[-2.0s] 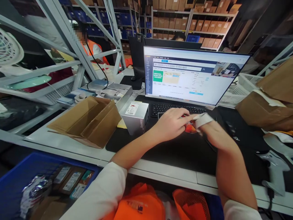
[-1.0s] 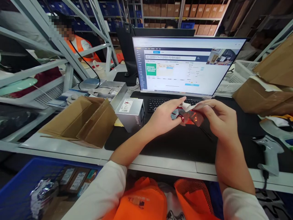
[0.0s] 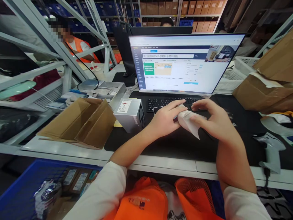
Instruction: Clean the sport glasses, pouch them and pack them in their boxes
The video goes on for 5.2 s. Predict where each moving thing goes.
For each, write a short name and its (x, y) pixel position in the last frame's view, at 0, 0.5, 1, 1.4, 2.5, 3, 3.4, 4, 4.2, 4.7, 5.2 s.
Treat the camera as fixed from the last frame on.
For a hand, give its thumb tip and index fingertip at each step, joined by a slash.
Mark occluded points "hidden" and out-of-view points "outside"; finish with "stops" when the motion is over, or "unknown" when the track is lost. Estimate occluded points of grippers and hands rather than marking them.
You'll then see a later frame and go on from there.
red sport glasses: (179, 119) (188, 116) (189, 117) (190, 118) (185, 117) (186, 118) (185, 119) (186, 114) (183, 106) (176, 106) (182, 116)
white cleaning cloth: (189, 122) (201, 113) (202, 113) (204, 113) (194, 121) (198, 120) (196, 123) (205, 118) (215, 96) (213, 94) (192, 124)
left hand: (183, 118)/(188, 110) (176, 113)/(185, 105) (176, 113)/(186, 105) (178, 114)/(187, 107) (178, 114)/(182, 104) (180, 116)/(186, 107) (185, 118)/(190, 112) (177, 115)/(183, 107) (171, 108)/(172, 100) (165, 103)/(175, 89) (183, 118)/(186, 108)
right hand: (191, 116)/(191, 110) (202, 104)/(197, 115) (206, 105)/(198, 114) (208, 105)/(197, 114) (195, 121)/(194, 125) (197, 120)/(199, 125) (194, 123)/(194, 123) (202, 121)/(196, 118) (219, 96)/(210, 94) (213, 96)/(205, 98) (185, 127)/(182, 126)

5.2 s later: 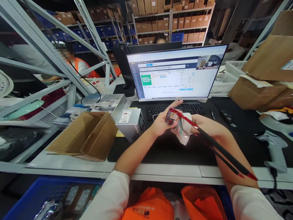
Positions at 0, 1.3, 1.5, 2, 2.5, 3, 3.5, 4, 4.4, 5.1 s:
red sport glasses: (179, 121) (165, 113) (176, 130) (165, 116) (167, 113) (184, 110) (155, 93) (159, 96) (161, 101) (176, 114)
white cleaning cloth: (184, 128) (183, 112) (184, 113) (192, 114) (211, 113) (189, 115) (197, 121) (193, 125) stops
narrow white protective sleeve: hidden hidden hidden hidden hidden hidden (171, 120) (171, 120) (171, 120) (180, 108)
left hand: (180, 123)/(183, 114) (163, 112)/(159, 99) (180, 125)/(174, 115) (165, 113)/(165, 103) (163, 111)/(168, 102) (178, 115)/(175, 106) (156, 101)/(151, 93) (160, 104)/(154, 95) (155, 100)/(158, 97) (173, 114)/(180, 112)
right hand: (182, 131)/(180, 131) (182, 111)/(172, 107) (179, 116)/(176, 116) (195, 112)/(189, 116) (200, 116)/(195, 123) (178, 117)/(175, 115) (195, 118)/(196, 117) (160, 123)/(160, 121) (189, 102)/(187, 95) (186, 104)/(181, 109)

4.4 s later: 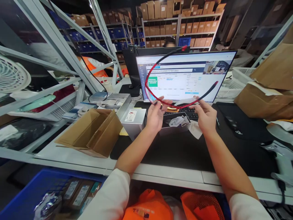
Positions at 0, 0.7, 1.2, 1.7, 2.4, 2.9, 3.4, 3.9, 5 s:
red sport glasses: (168, 103) (182, 116) (191, 125) (191, 126) (166, 98) (166, 101) (166, 101) stops
narrow white protective sleeve: (177, 122) (186, 110) (195, 122) (196, 120) (213, 112) (214, 114) (215, 114) (214, 114) (211, 111)
left hand: (162, 101)/(165, 98) (179, 116)/(186, 115) (190, 129)/(192, 123) (191, 131)/(192, 125) (163, 103)/(160, 97) (167, 106)/(164, 99) (166, 107)/(163, 97) (168, 108)/(165, 98) (167, 107)/(165, 100)
right hand: (195, 106)/(193, 98) (192, 107)/(187, 111) (190, 109)/(188, 109) (194, 106)/(187, 108) (209, 102)/(205, 104) (209, 104)/(210, 103) (211, 104)/(209, 102) (209, 104)/(209, 105) (208, 104)/(205, 104)

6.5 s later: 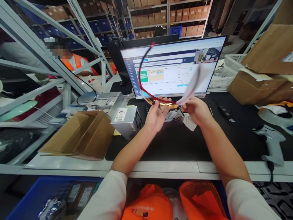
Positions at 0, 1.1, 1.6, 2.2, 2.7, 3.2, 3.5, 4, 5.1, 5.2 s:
red sport glasses: (160, 100) (161, 97) (163, 98) (165, 104) (166, 102) (164, 99) (166, 106) (181, 121) (177, 112) (177, 112)
narrow white protective sleeve: (190, 89) (165, 97) (166, 98) (169, 104) hidden hidden hidden hidden hidden hidden
translucent white pouch: (173, 115) (168, 117) (179, 112) (195, 125) (169, 124) (172, 112) (169, 113) (176, 133) (176, 116) (174, 118)
left hand: (159, 99)/(163, 99) (162, 102)/(159, 98) (163, 102)/(163, 100) (164, 106)/(165, 101) (166, 111)/(163, 107) (165, 106)/(158, 97) (168, 109)/(160, 101) (177, 128)/(180, 114) (169, 117)/(171, 119) (167, 118)/(171, 121)
right hand: (184, 103)/(184, 102) (168, 116)/(168, 115) (193, 103)/(193, 105) (207, 121)/(210, 123) (177, 115)/(179, 118) (181, 99)/(177, 102) (168, 106)/(168, 115) (178, 126)/(180, 126) (179, 104)/(180, 110) (177, 106)/(181, 112)

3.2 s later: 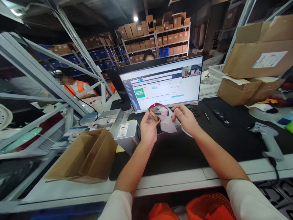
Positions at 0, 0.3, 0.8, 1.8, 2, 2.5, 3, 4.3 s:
red sport glasses: (160, 112) (163, 117) (177, 129) (173, 121) (173, 122) (170, 124) (166, 129) (177, 130)
translucent white pouch: (168, 122) (165, 123) (173, 140) (173, 125) (172, 126) (168, 130) (166, 129) (175, 127)
left hand: (162, 118)/(155, 111) (165, 119)/(157, 113) (175, 136)/(175, 123) (167, 127)/(169, 128) (166, 128)/(169, 130) (156, 123)/(160, 125) (155, 122)/(157, 121) (162, 119)/(164, 125)
right hand: (174, 110)/(172, 113) (165, 117)/(166, 125) (176, 134)/(178, 134) (174, 114)/(175, 119) (173, 117)/(177, 121) (175, 115)/(180, 122) (170, 128)/(164, 124) (170, 124)/(176, 126)

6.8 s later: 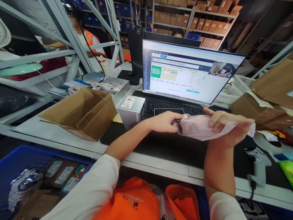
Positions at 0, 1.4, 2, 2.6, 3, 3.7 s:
red sport glasses: (208, 128) (182, 113) (176, 114) (179, 117) (183, 115) (177, 118)
translucent white pouch: (213, 127) (183, 114) (177, 115) (178, 116) (185, 115) (177, 117)
left hand: (177, 129)/(189, 125) (166, 99)/(168, 91) (166, 103)/(175, 94) (181, 112)/(181, 114) (179, 109)/(178, 113) (180, 114)/(175, 113)
right hand: (252, 121)/(218, 131) (194, 110)/(179, 110) (181, 111)/(172, 113) (181, 108)/(176, 106) (189, 105)/(187, 116) (173, 118)/(175, 113)

